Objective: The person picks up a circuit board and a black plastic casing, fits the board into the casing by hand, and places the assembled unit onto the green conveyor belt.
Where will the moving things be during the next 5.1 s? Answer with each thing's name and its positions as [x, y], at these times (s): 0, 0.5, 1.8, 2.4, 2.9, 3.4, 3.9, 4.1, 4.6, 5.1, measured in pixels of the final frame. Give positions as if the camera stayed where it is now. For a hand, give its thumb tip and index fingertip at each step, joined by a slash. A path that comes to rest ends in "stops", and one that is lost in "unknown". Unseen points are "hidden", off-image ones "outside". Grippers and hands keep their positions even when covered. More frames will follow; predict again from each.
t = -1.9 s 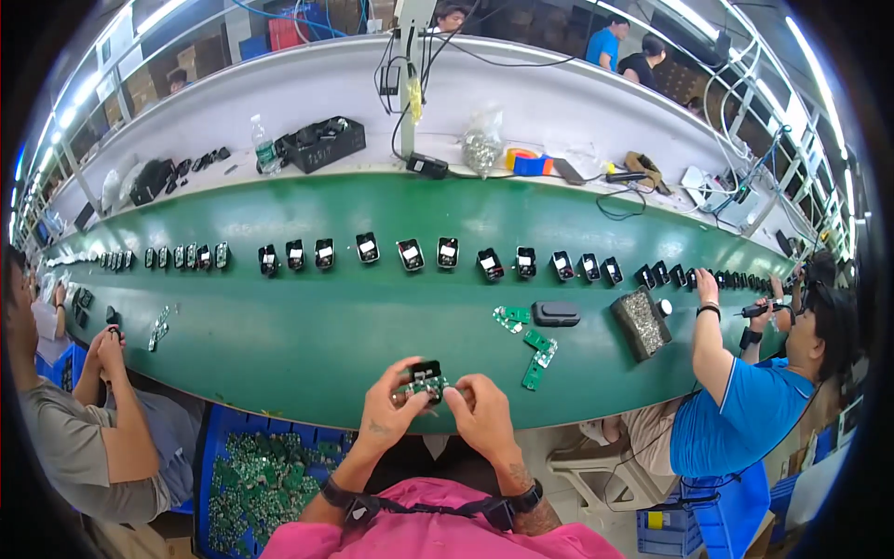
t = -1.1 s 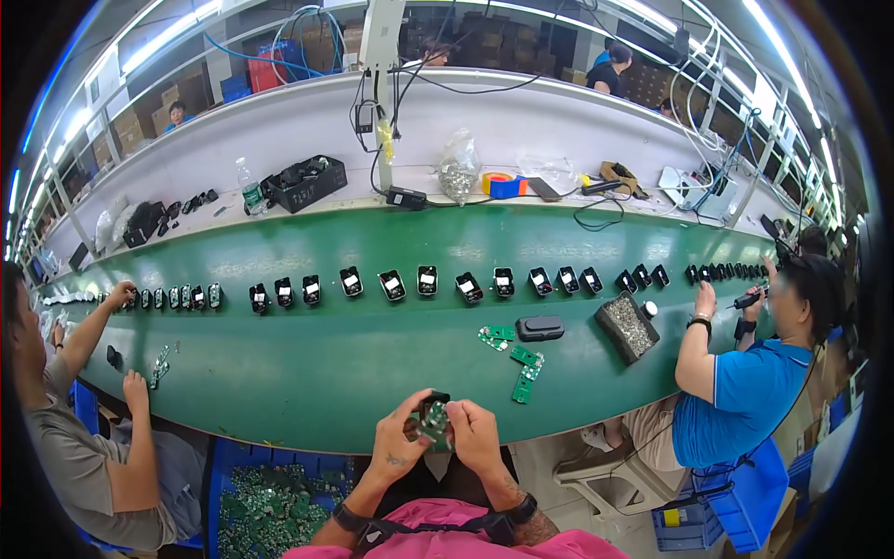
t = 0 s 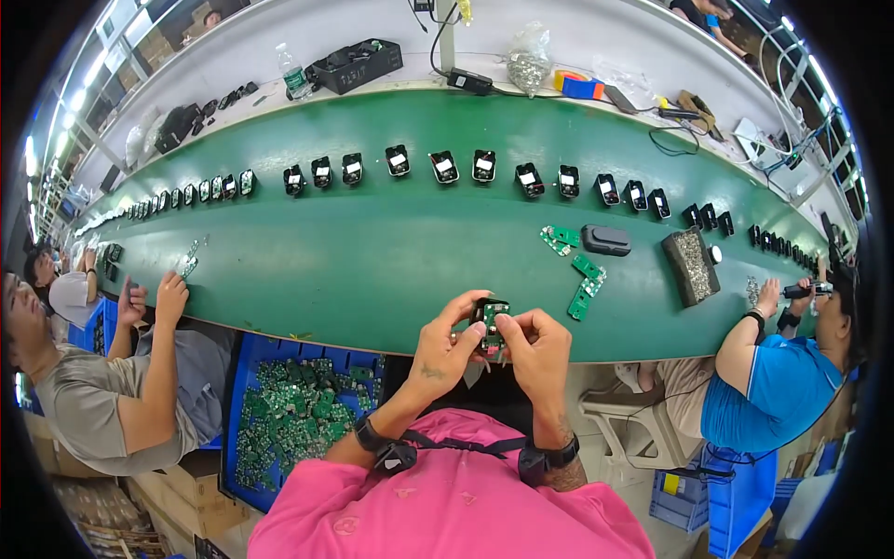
black plastic casing: [490, 321] [492, 321] [500, 318] [492, 321] [410, 272] [393, 260] [269, 192] [274, 183] stops
green circuit board: [492, 324] [492, 323] [500, 320] [492, 321] [410, 275] [392, 257] [269, 191] [274, 182] stops
black plastic casing: [321, 172] [321, 172] [321, 172] [321, 172] [321, 172] [321, 172] [321, 172] [321, 172] [309, 175] [457, 292]
left hand: [480, 329]/[485, 291] [481, 327]/[484, 291] [491, 321]/[499, 293] [476, 314]/[479, 290] [416, 262]/[428, 272] [403, 256]/[412, 269] [264, 189]/[264, 197] [271, 178]/[268, 184] [305, 194]/[300, 164] [459, 324]/[452, 266]
right hand: [504, 316]/[508, 329] [500, 317]/[511, 335] [513, 309]/[511, 299] [495, 313]/[499, 287] [432, 261]/[425, 270] [417, 242]/[417, 269] [422, 301]/[428, 285] [421, 302]/[428, 288] [433, 300]/[437, 290] [591, 254]/[591, 241]

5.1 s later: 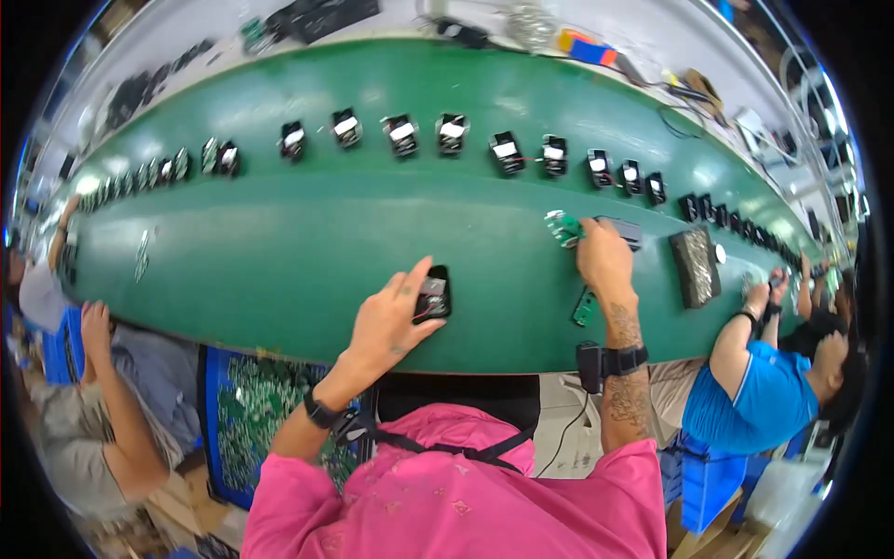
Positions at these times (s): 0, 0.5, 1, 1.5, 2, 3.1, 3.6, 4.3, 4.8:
black plastic casing: [432, 293] [446, 290] [446, 290] [446, 290] [450, 304] [467, 336] [487, 355] [498, 361] [506, 365]
green circuit board: [573, 228] [443, 355] [428, 326] [451, 299] [446, 305] [464, 336] [477, 363] [497, 369] [510, 379]
left hand: [433, 326]/[424, 260] [410, 343]/[393, 302] [400, 339]/[396, 313] [431, 324]/[421, 272] [448, 314]/[449, 275] [470, 354]/[464, 298] [478, 366]/[481, 320] [483, 373]/[485, 323] [495, 380]/[491, 324]
right hand: [585, 243]/[585, 227] [472, 332]/[477, 335] [452, 319]/[458, 324] [478, 285]/[480, 289] [477, 288]/[478, 290] [491, 335]/[497, 343] [494, 356]/[498, 353] [510, 370]/[513, 371] [517, 383]/[521, 382]

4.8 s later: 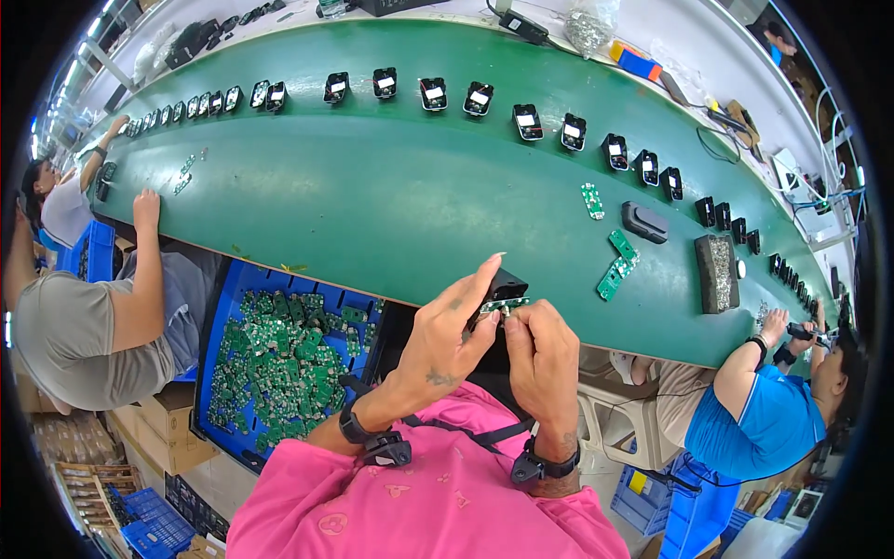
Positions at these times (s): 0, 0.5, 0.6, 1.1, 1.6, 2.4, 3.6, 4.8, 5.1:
black plastic casing: [503, 292] [505, 294] [504, 292] [506, 310] [523, 321] [534, 328] [522, 331] [476, 272] [419, 196]
green circuit board: [504, 305] [512, 313] [511, 310] [511, 320] [545, 324] [537, 344] [521, 333] [474, 272] [410, 197]
left hand: [491, 315]/[493, 255] [495, 324]/[512, 268] [493, 322]/[506, 269] [504, 341]/[511, 283] [522, 341]/[535, 290] [511, 342]/[543, 306] [503, 327]/[518, 294] [464, 257]/[473, 250] [402, 192]/[425, 200]
right hand: [513, 321]/[518, 323] [511, 324]/[512, 330] [512, 321]/[512, 327] [527, 322]/[529, 330] [557, 322]/[547, 339] [542, 331]/[540, 343] [530, 323]/[532, 341] [501, 263]/[493, 250] [468, 261]/[473, 251]

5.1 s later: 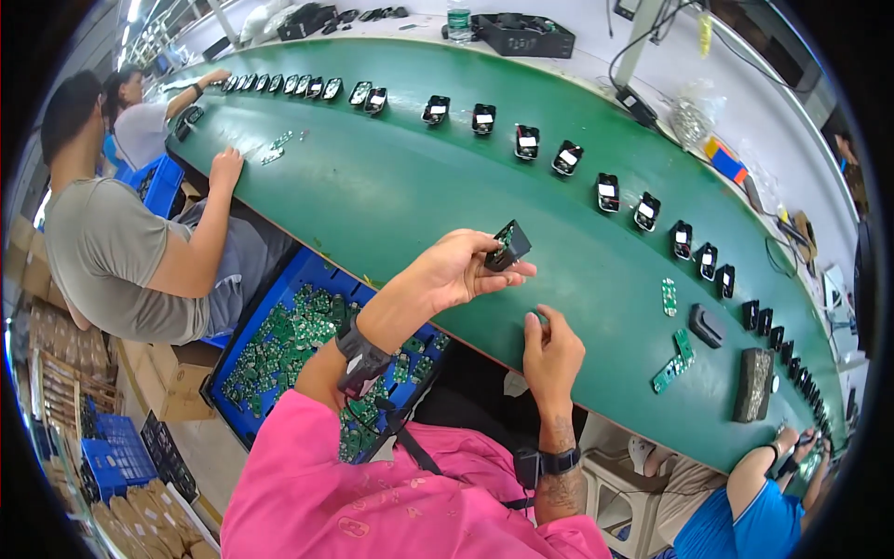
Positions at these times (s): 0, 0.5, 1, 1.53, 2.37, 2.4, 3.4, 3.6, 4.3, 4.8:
black plastic casing: [508, 246] [406, 121] [407, 110] [408, 97] stops
green circuit board: [500, 245] [406, 120] [407, 109] [408, 96] stops
black plastic casing: [436, 110] [436, 110] [436, 110] [521, 250] [606, 335] stops
green circuit board: [683, 345] [683, 345] [683, 345] [683, 345] [567, 378] [567, 377] [590, 353] [590, 348] [598, 354] [606, 360]
left hand: [492, 237]/[511, 251] [400, 114]/[399, 110] [428, 117]/[436, 84] [499, 269]/[530, 219] [556, 387]/[563, 387] [555, 386]/[561, 388] [547, 340]/[554, 330] [553, 346]/[560, 328] [588, 354]/[588, 347] [594, 357]/[593, 342]
right hand: [534, 318]/[540, 309] [539, 329]/[544, 326] [539, 333]/[543, 334] [679, 371]/[691, 369] [564, 397]/[568, 392] [570, 395]/[573, 391] [600, 363]/[590, 372] [599, 358]/[588, 366] [602, 363]/[595, 373] [612, 362]/[599, 376]

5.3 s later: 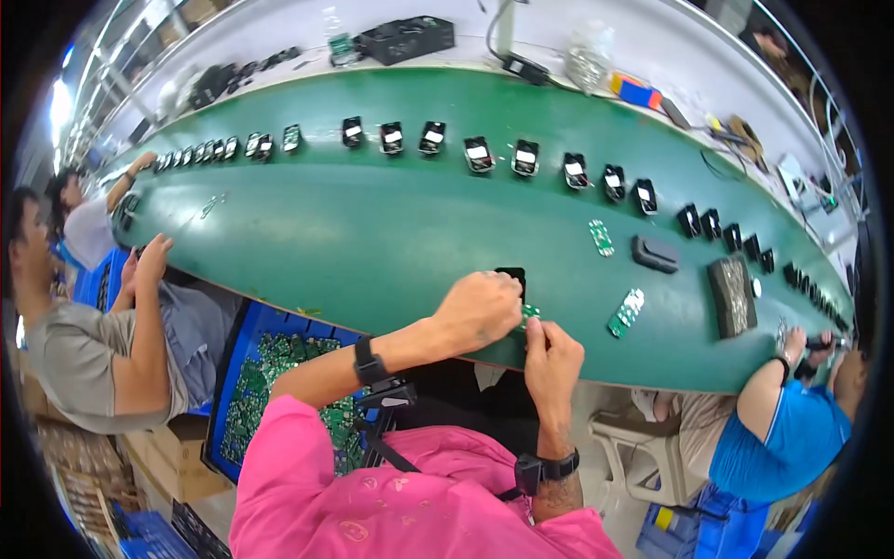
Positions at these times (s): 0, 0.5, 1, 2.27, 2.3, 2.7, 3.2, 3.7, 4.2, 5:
black plastic casing: [510, 288] [510, 288] [523, 300] [526, 339] [529, 341] [533, 344] [545, 348] [554, 354] [535, 351] [549, 367]
green circuit board: [528, 314] [517, 294] [512, 300] [520, 352] [523, 355] [529, 359] [539, 363] [532, 358] [526, 354] [540, 370]
left hand: [515, 310]/[507, 305] [504, 307]/[503, 255] [517, 320]/[530, 277] [509, 360]/[519, 308] [512, 363]/[521, 311] [518, 368]/[522, 314] [529, 371]/[536, 322] [529, 375]/[560, 339] [526, 362]/[530, 319] [536, 384]/[554, 337]
right hand: [536, 321]/[535, 335] [534, 302]/[534, 316] [537, 308]/[534, 320] [529, 362]/[533, 362] [532, 363]/[535, 363] [538, 375]/[542, 372] [550, 378]/[552, 377] [553, 383]/[552, 377] [551, 363]/[555, 366] [559, 362]/[552, 375]

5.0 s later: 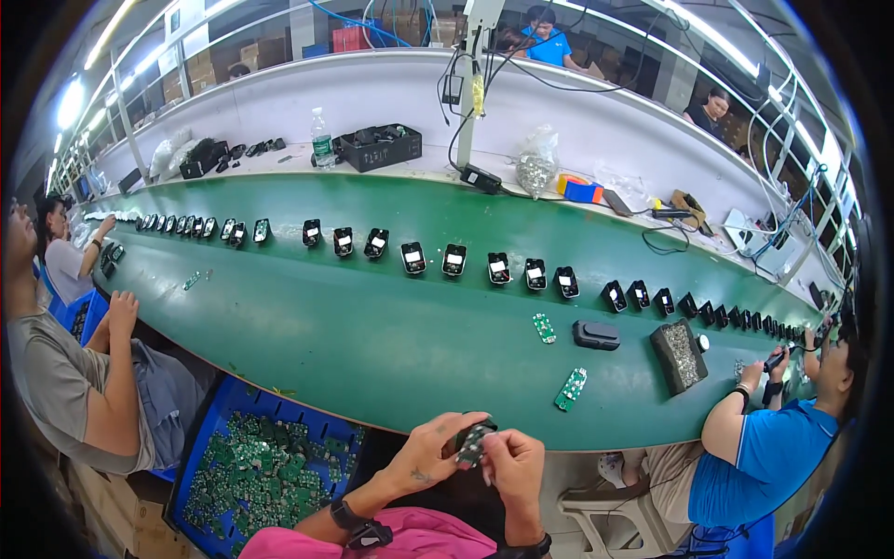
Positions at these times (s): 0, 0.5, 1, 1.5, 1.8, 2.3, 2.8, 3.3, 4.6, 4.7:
black plastic casing: [475, 437] [475, 435] [474, 427] [472, 424] [481, 414] [468, 405] [281, 249] hidden [307, 240] [307, 240]
green circuit board: [474, 444] [475, 439] [477, 430] [472, 425] [480, 411] [468, 401] [280, 248] hidden [306, 238] [306, 238]
green circuit board: [574, 384] [574, 384] [574, 384] [574, 384] [574, 384] [574, 384] [574, 384] [574, 384] [475, 413] [464, 405]
left hand: [470, 456]/[483, 414] [463, 442]/[474, 400] [462, 439]/[472, 405] [461, 434]/[468, 404] [466, 422]/[469, 396] [466, 408]/[468, 383] [277, 248]/[279, 250] [305, 243]/[300, 210] [454, 416]/[462, 410] [445, 407]/[453, 402]
right hand: [490, 436]/[485, 448] [487, 438]/[483, 447] [489, 434]/[490, 440] [483, 428]/[490, 434] [487, 416]/[488, 403] [484, 405]/[484, 385] [455, 411]/[461, 403] [460, 422]/[462, 424] [476, 435]/[487, 422] [484, 417]/[491, 417]

